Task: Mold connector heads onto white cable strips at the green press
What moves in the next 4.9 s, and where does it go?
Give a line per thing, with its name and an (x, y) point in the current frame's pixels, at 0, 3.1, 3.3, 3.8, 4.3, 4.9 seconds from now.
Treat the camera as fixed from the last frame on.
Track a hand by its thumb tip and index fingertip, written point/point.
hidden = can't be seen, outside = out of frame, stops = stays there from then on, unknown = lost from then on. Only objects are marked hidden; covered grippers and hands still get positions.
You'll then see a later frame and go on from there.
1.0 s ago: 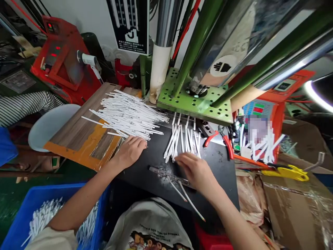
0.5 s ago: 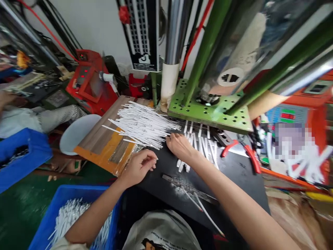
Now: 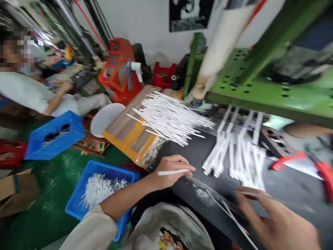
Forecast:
slotted metal fixture bar: (213, 194) (253, 124) hidden hidden hidden hidden
white cable strip: (217, 203) hidden hidden (229, 121) (235, 118) (234, 123)
white cable strip: (240, 226) hidden hidden (243, 125) (251, 123) (249, 128)
white cable strip: (173, 172) (216, 140) (218, 132) (222, 118) (226, 117) (227, 121)
white cable strip: hidden hidden hidden (256, 128) (263, 128) (263, 131)
left hand: (192, 173)/(193, 170) (209, 125)/(215, 123) unknown

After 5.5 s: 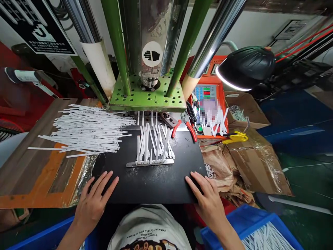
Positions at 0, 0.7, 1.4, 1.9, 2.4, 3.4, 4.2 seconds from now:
slotted metal fixture bar: (150, 163) (151, 176) (151, 177) (151, 179) (151, 182) stops
white plastic runner: (151, 161) (152, 175) (213, 161) hidden hidden hidden hidden
white cable strip: hidden hidden hidden hidden hidden (88, 169) (155, 200)
white cable strip: hidden hidden hidden hidden hidden (142, 157) (170, 198)
white cable strip: hidden hidden (136, 198) (149, 201) (141, 147) hidden hidden
white cable strip: hidden hidden (140, 193) (152, 208) (144, 146) hidden hidden
white cable strip: hidden hidden (158, 196) (157, 202) (171, 147) hidden hidden
white cable strip: hidden hidden (172, 191) (159, 202) (173, 146) hidden hidden
left hand: (98, 193)/(118, 179) (132, 176)/(136, 171) (132, 179)/(136, 174) (142, 188)/(150, 185) (145, 148)/(139, 155) (96, 150)/(100, 143) (141, 185)/(145, 183)
right hand: (202, 195)/(185, 177) (169, 176)/(165, 170) (227, 159)/(222, 154) (164, 189)/(155, 185) (172, 148)/(175, 149) (158, 168)/(156, 170) (161, 182)/(152, 185)

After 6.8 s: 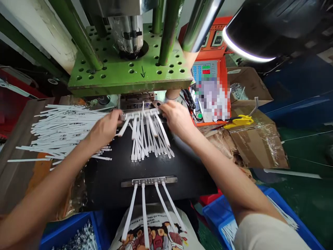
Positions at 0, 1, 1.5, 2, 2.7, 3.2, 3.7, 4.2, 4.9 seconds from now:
slotted metal fixture bar: (140, 113) (147, 164) (147, 164) (147, 164) (147, 164) (147, 164) (147, 164) (146, 177) (149, 175)
slotted metal fixture bar: (149, 181) (141, 120) hidden hidden hidden hidden hidden hidden hidden
white plastic runner: (143, 112) (146, 143) (148, 161) (148, 161) (148, 161) (148, 161) (148, 161) (148, 174) (225, 160)
white cable strip: hidden hidden hidden hidden hidden hidden hidden (141, 219) (141, 196)
white cable strip: hidden hidden hidden hidden hidden hidden hidden (161, 217) (162, 194)
white cable strip: (124, 126) hidden hidden hidden hidden hidden hidden (130, 217) (134, 190)
white cable strip: hidden hidden hidden hidden hidden hidden hidden (170, 218) (172, 203)
white cable strip: (145, 215) (138, 167) (133, 131) (130, 110) (130, 117) stops
white cable strip: (165, 207) (166, 162) (150, 128) (141, 108) (141, 116) stops
white cable strip: (130, 212) (121, 165) (123, 133) (124, 112) (123, 118) stops
white cable strip: (174, 206) (176, 161) (157, 128) (146, 110) (146, 116) stops
left hand: (118, 123)/(123, 115) (110, 131)/(121, 119) unknown
right hand: (166, 111)/(159, 111) (166, 121)/(156, 114) unknown

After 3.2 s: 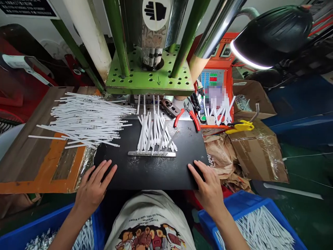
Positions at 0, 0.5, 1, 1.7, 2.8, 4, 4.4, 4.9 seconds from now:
slotted metal fixture bar: (152, 153) (152, 153) (150, 166) (153, 165) (150, 168) stops
white plastic runner: (152, 151) (152, 151) (151, 164) (225, 162) hidden hidden hidden hidden
white cable strip: hidden hidden (144, 199) (144, 181) hidden hidden hidden hidden
white cable strip: hidden hidden (162, 200) (164, 182) hidden hidden hidden hidden
white cable strip: hidden hidden (134, 197) (139, 176) hidden hidden hidden hidden
white cable strip: hidden hidden (170, 201) (172, 191) hidden hidden hidden hidden
white cable strip: hidden hidden hidden hidden hidden (70, 219) (145, 158) (144, 191)
white cable strip: hidden hidden hidden hidden hidden (117, 142) (172, 159) (173, 191)
left hand: (101, 179)/(117, 167) (127, 180)/(127, 160) (128, 165)/(135, 165) (132, 167)/(136, 162) (132, 145)/(133, 147) (114, 166)/(117, 163) (148, 166)/(149, 166) (146, 170)/(148, 171)
right hand: (200, 180)/(189, 164) (175, 180)/(177, 162) (169, 164)/(163, 166) (245, 162)/(243, 159) (166, 137)/(170, 135) (137, 146)/(135, 148) (161, 166)/(157, 167) (159, 172)/(155, 173)

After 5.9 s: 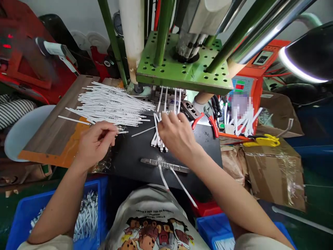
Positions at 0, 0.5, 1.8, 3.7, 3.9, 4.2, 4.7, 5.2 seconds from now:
slotted metal fixture bar: hidden (174, 87) (174, 97) (167, 151) stops
white plastic runner: hidden hidden (173, 101) (167, 149) stops
white cable strip: (163, 178) (163, 178) (163, 178) (163, 100) (165, 102) stops
white cable strip: (184, 187) (184, 187) (184, 187) (174, 102) stops
white cable strip: (120, 132) (144, 161) (149, 175) (158, 101) stops
white cable strip: (144, 131) (192, 174) (185, 186) (179, 103) stops
left hand: (114, 132)/(117, 131) (153, 162)/(156, 164) (151, 103)/(157, 99) (153, 96)/(157, 93) (159, 93)/(165, 89) (154, 105)/(162, 97) (115, 167)/(132, 158) (114, 167)/(131, 158)
right hand: (164, 127)/(162, 133) (180, 172)/(175, 170) (193, 111)/(189, 108) (181, 87)/(179, 83) (179, 83)/(177, 76) (190, 113)/(184, 105) (211, 187)/(204, 172) (210, 186)/(204, 169)

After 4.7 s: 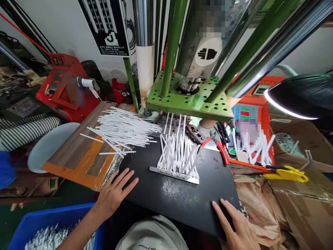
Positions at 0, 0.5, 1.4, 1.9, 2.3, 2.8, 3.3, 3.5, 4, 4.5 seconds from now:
slotted metal fixture bar: (174, 175) (174, 175) (170, 189) (176, 191) (181, 190) (165, 190) stops
white plastic runner: (174, 172) (174, 172) (170, 187) (201, 168) hidden hidden hidden hidden hidden hidden
white cable strip: hidden hidden (199, 221) (194, 215) (201, 220) hidden hidden hidden hidden hidden
white cable strip: hidden hidden hidden hidden hidden hidden hidden hidden (120, 181) (169, 200)
white cable strip: hidden hidden hidden hidden hidden hidden hidden hidden (181, 178) (196, 241)
left hand: (122, 186)/(139, 179) (120, 186)/(137, 178) (149, 184)/(155, 183) (151, 186)/(154, 192) (156, 190)/(165, 183) (169, 166)/(163, 175) (124, 159)/(127, 159) (121, 153)/(123, 154) (133, 160)/(136, 153) (168, 196)/(171, 197)
right hand: (228, 228)/(215, 205) (226, 228)/(215, 202) (193, 198)/(185, 192) (219, 166)/(213, 162) (245, 204)/(238, 194) (201, 173)/(207, 183) (162, 155)/(162, 156) (133, 149)/(131, 148) (183, 182)/(178, 184) (181, 204)/(176, 199)

